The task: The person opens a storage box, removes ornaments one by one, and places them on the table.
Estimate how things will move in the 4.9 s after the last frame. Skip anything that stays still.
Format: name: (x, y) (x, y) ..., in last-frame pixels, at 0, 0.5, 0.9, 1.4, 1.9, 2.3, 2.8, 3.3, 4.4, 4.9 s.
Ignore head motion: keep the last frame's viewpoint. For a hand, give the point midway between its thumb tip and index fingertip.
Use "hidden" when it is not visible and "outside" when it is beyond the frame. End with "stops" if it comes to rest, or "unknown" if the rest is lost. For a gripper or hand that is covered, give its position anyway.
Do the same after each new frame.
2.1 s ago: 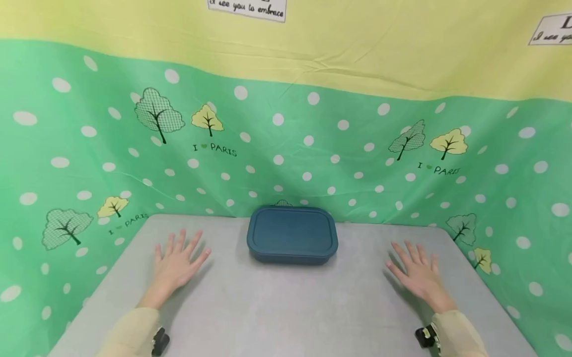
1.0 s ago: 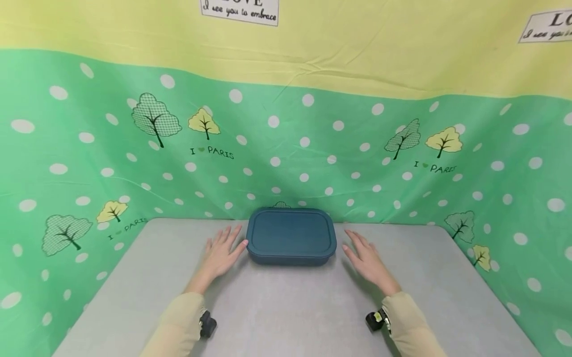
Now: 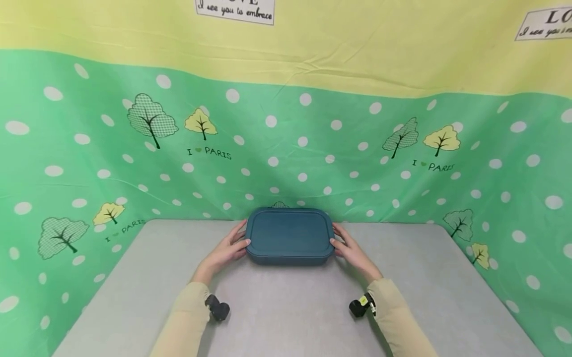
blue storage box lid: (290, 233) (290, 233) (289, 230) (289, 229) (287, 238) (287, 246) (286, 260) (287, 271) (284, 302) (288, 303)
left hand: (243, 232) (244, 232) (244, 230) (240, 229) (238, 238) (234, 248) (232, 259) (231, 272) (227, 293) (232, 291)
right hand: (330, 232) (329, 233) (330, 231) (331, 230) (332, 237) (332, 245) (333, 261) (336, 271) (335, 296) (337, 298)

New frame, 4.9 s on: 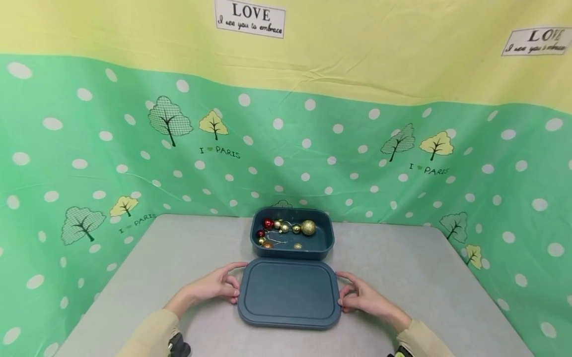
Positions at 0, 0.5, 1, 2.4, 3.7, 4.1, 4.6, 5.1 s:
small gold glitter ornament: (298, 246) (298, 246) (298, 246) (298, 246) (298, 246) (298, 246) (295, 241) (297, 229)
left hand: (238, 281) (239, 279) (240, 279) (248, 235) (257, 229) stops
right hand: (336, 290) (335, 286) (335, 285) (330, 244) (294, 237) (292, 242) (291, 242) (293, 230)

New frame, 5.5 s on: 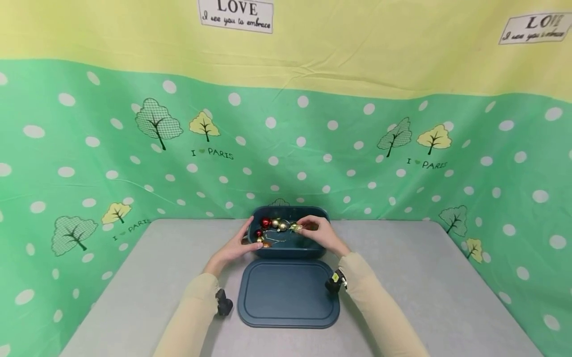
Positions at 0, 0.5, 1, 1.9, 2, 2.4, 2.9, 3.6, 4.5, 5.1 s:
small gold glitter ornament: (298, 228) (310, 229) (324, 226) (345, 224) (348, 223) (355, 223) (361, 227) (358, 235) (350, 235) (348, 239)
right hand: (294, 229) (308, 228) (323, 225) (345, 223) (347, 222) (355, 222) (360, 226) (357, 234) (348, 234) (349, 238)

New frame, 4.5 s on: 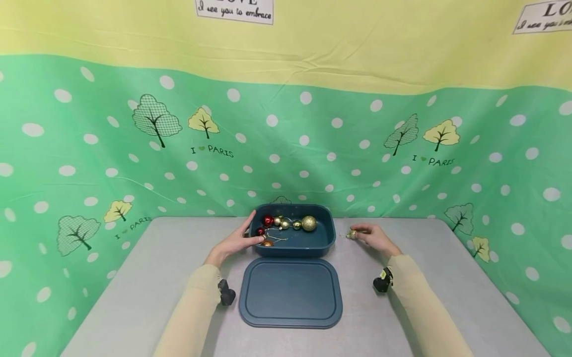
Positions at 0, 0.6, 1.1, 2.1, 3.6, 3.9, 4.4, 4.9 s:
right hand: (351, 232) (352, 237) (352, 230) (317, 224) (273, 231) (268, 235) (266, 242) (265, 243)

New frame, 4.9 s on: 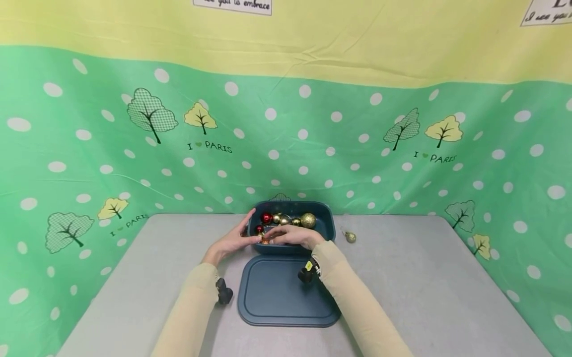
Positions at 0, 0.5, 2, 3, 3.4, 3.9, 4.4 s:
orange ball ornament: (265, 241) (265, 239) (279, 234) (316, 237) (331, 240) (347, 239) (360, 238)
right hand: (263, 242) (262, 244) (277, 233) (316, 237) (332, 240) (350, 240) (362, 238)

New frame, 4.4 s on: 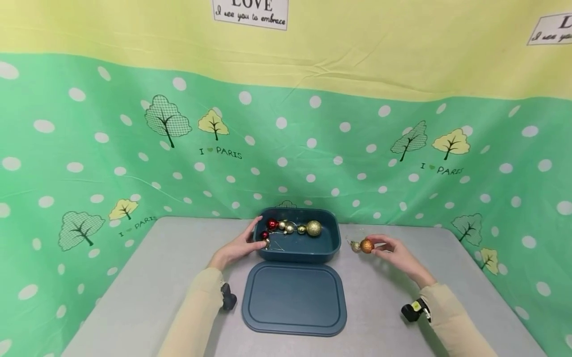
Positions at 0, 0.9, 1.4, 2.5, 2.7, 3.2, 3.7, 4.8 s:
right hand: (368, 246) (368, 246) (374, 240) (351, 243) (347, 242) (334, 244) (321, 240) (277, 237)

